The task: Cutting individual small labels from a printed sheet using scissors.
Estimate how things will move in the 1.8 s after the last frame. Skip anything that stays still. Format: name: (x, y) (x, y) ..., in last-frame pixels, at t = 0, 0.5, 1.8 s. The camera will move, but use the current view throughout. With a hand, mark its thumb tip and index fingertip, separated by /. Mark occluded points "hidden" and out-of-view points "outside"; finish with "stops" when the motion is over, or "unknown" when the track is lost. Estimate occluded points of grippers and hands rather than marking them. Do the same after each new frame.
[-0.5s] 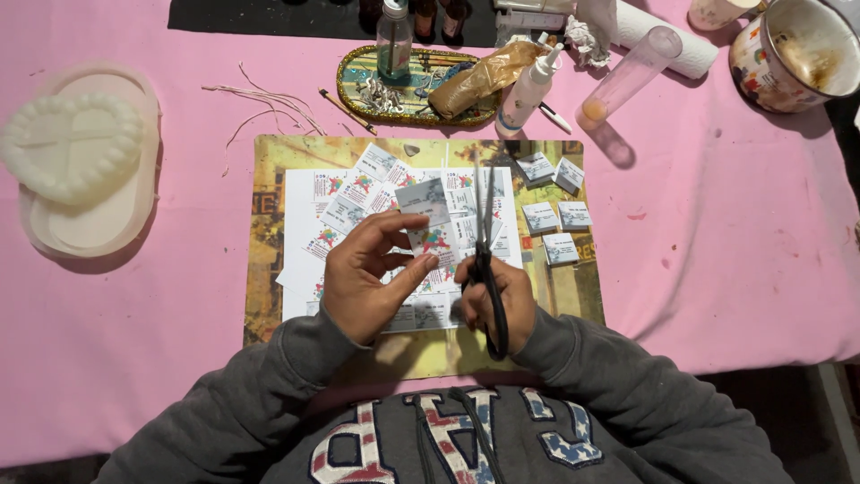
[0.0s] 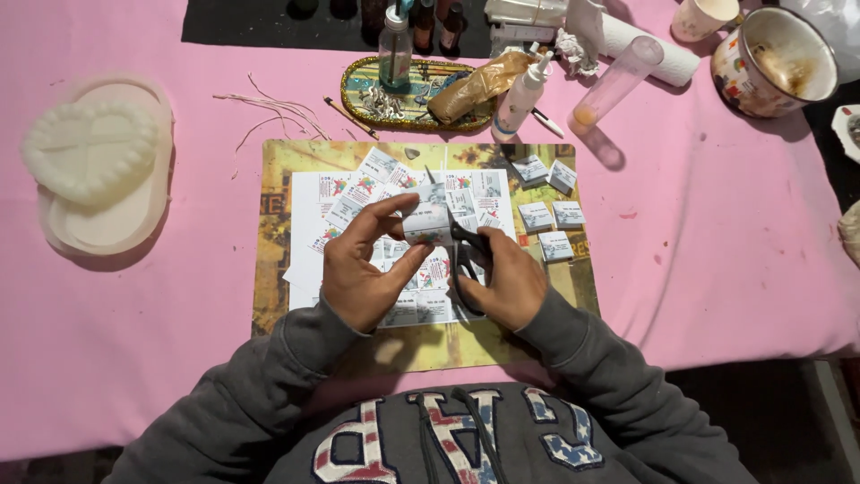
black-handled scissors: (456, 235) (450, 269) (436, 270)
small printed paper label: (426, 215) (446, 224) (437, 57)
left hand: (427, 250)/(413, 196) (439, 257)/(440, 217) (410, 263)/(402, 260)
right hand: (457, 276)/(483, 231) (467, 287)/(476, 236) (435, 314)/(439, 301)

